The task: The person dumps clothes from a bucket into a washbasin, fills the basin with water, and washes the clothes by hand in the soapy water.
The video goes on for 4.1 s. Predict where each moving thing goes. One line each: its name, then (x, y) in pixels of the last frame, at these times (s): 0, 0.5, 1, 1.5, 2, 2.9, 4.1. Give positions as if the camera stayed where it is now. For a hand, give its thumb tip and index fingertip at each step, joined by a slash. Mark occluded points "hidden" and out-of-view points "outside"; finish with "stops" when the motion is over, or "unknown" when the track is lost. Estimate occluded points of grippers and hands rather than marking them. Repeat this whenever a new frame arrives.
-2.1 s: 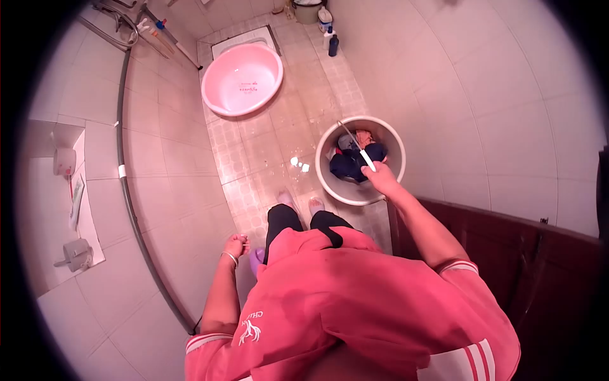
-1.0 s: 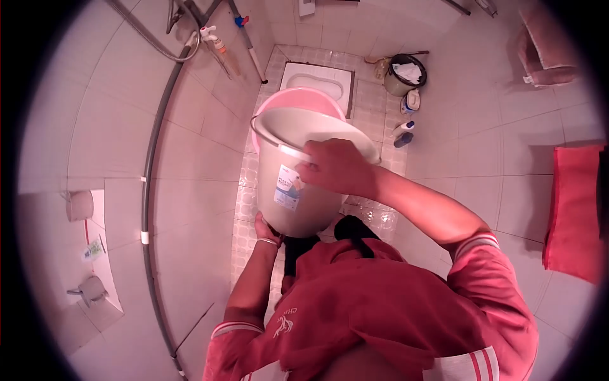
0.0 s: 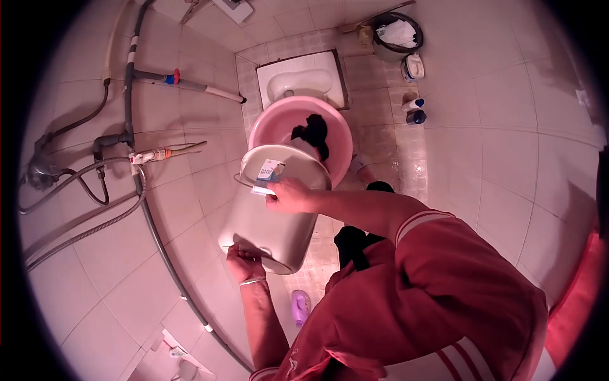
white plastic bucket: (276, 208) (254, 198) (286, 309) (326, 364) (350, 365) (350, 293) (374, 272)
white tap handle: (134, 160) (134, 160) (134, 160) (134, 160) (134, 160) (159, 167) (158, 171)
left hand: (234, 243)/(236, 249) (245, 281)/(261, 268) (283, 341)/(287, 345) (326, 370)/(327, 372) (350, 372)/(352, 373) (367, 311)/(367, 312) (387, 285)/(389, 283)
right hand: (271, 198)/(276, 194) (257, 262)/(259, 250) (306, 350)/(306, 343) (376, 306)/(379, 299) (283, 321)/(288, 311) (126, 205)/(127, 209) (130, 199)/(129, 204)

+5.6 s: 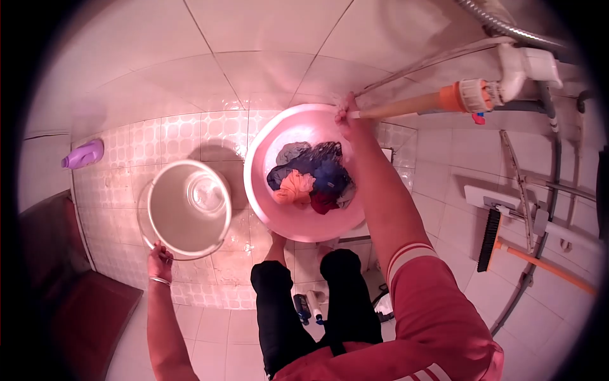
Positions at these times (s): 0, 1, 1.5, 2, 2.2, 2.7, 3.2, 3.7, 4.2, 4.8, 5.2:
white plastic bucket: (189, 209) (192, 199) (192, 199) (192, 199) (192, 199) (192, 199) (192, 199) (192, 199) (192, 199) (214, 236) (238, 227)
grey garment: (292, 152) (296, 150) (298, 149) (305, 154) (306, 139) (299, 152) (301, 159) (307, 156) (304, 164) (308, 187) (308, 187)
dark navy garment: (306, 163) (306, 163) (306, 163) (306, 163) (306, 163) (317, 168) (333, 169) stops
left hand: (158, 243)/(158, 240) (344, 125)/(349, 127) (300, 163)/(293, 159) (317, 165)/(315, 158) (316, 157)/(309, 151) (314, 169)/(314, 159) (315, 168)/(320, 167) (322, 178)/(329, 177) (306, 178)/(311, 177) (226, 247)/(233, 243) (237, 263)/(234, 259)
right hand: (347, 90)/(343, 99) (346, 121)/(348, 129) (323, 155)/(326, 150) (334, 170)/(335, 171) (340, 154)/(342, 152) (337, 169)/(337, 165) (319, 188)/(317, 185) (327, 191)/(329, 189) (313, 196)/(315, 193) (305, 203)/(305, 201) (309, 212)/(305, 207)

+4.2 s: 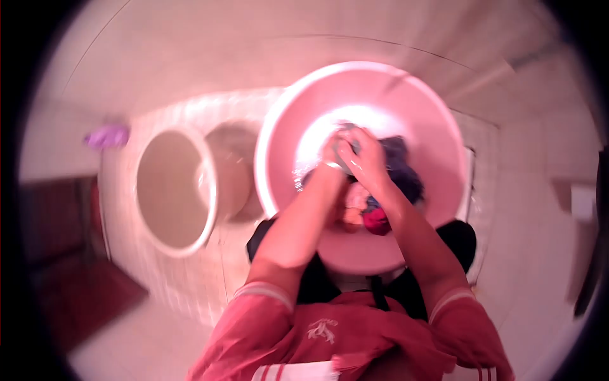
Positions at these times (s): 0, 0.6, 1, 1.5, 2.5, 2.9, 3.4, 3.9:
white plastic bucket: (187, 189) (146, 213) (135, 178) (529, 48) (479, 94) (432, 99) (420, 72) (398, 120)
grey garment: (347, 141) (354, 180) (354, 180) hidden hidden hidden hidden hidden
left hand: (336, 129)/(347, 128) (162, 240)/(178, 237) (126, 263)/(130, 255) unknown
right hand: (342, 143)/(350, 138) (331, 177)/(331, 177) (314, 164)/(311, 158) (571, 104)/(551, 80) (534, 67)/(523, 70) (476, 92)/(478, 94) (431, 123)/(422, 101) (369, 145)/(372, 142)

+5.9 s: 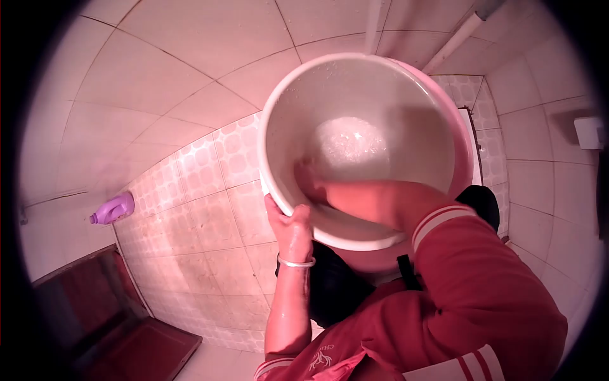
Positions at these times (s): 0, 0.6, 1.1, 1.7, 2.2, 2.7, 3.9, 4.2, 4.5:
white plastic bucket: (356, 150) (353, 155) (379, 171) (405, 144) (421, 163) (406, 136) (187, 209) (182, 223) (199, 246)
blue garment: hidden hidden hidden hidden hidden (419, 171) (419, 171) (407, 180) (397, 202)
left hand: (304, 208)/(289, 187) (280, 197)/(295, 188) (340, 211)/(328, 201) (399, 194)/(388, 178) (498, 194)/(486, 179) (557, 78)/(552, 86) (142, 303)/(143, 290) (175, 299)/(174, 293) (215, 307)/(215, 305)
right hand: (298, 181)/(303, 171) (290, 208)/(296, 206) (345, 169)/(344, 153) (486, 245)/(484, 242) (525, 244)/(530, 240) (555, 208)/(558, 202) (439, 354)/(447, 341) (430, 200)/(436, 179) (414, 229)/(415, 209)

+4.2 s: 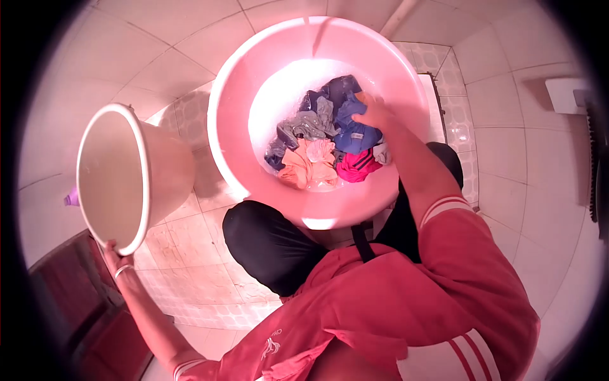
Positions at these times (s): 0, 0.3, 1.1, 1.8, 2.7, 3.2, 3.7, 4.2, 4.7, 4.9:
white plastic bucket: (131, 178) (148, 201) (166, 180) stops
blue garment: (356, 127) (348, 151) (348, 176) stops
red garment: (358, 166) (358, 166) (358, 166) (358, 166) (358, 166) (350, 150) (367, 148) (336, 142) (321, 146) (321, 146)
peach and pink garment: (308, 163) (308, 163) (308, 163) (308, 163) (306, 178) (319, 166) (328, 159) (328, 159) hidden hidden
white garment: (382, 153) (382, 153) (382, 153) (382, 153) (382, 153) (382, 153) (382, 153) (382, 153) (375, 156) (370, 126)
left hand: (112, 237)/(113, 233) (150, 249)/(150, 248) (321, 108)/(307, 100) (307, 118)/(303, 124) (297, 123)/(293, 124) (312, 178)/(319, 177) (335, 146)/(336, 120) (328, 136)/(326, 122) (333, 122)/(319, 107) (343, 150)/(342, 142)
right hand: (356, 118)/(361, 97) (347, 156)/(349, 138) (342, 102)/(351, 97) (340, 120)/(345, 115) (310, 179)/(317, 172) (349, 131)/(356, 135) (375, 146)/(386, 141) (348, 148)/(351, 152) (378, 160)/(377, 154) (365, 106)/(362, 111)

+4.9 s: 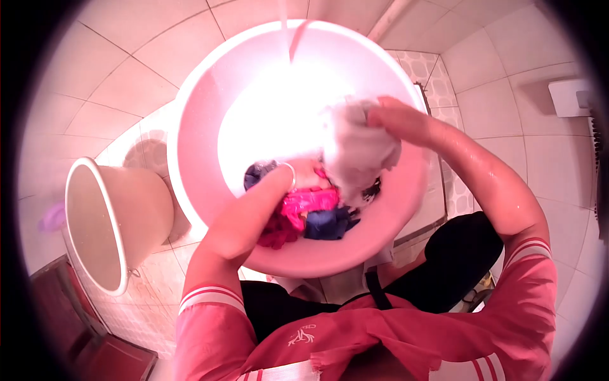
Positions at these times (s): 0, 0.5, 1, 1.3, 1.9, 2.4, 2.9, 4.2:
white garment: (357, 148) (265, 101) (268, 125) (285, 130) (267, 117) (280, 128) (282, 121) (270, 128)
left hand: (325, 186)/(323, 174) (261, 112)/(248, 111) (255, 101)/(275, 99) (282, 109)/(296, 107) (269, 105)/(276, 110) (280, 85)/(294, 85) (273, 132)/(259, 130) (277, 89)/(293, 91)
right hand: (362, 120)/(356, 129) (294, 111)/(302, 100) (273, 121)/(277, 107) (292, 89)/(297, 89) (291, 95)/(301, 90) (288, 87)/(295, 89) (322, 105)/(330, 89) (284, 94)/(288, 91)

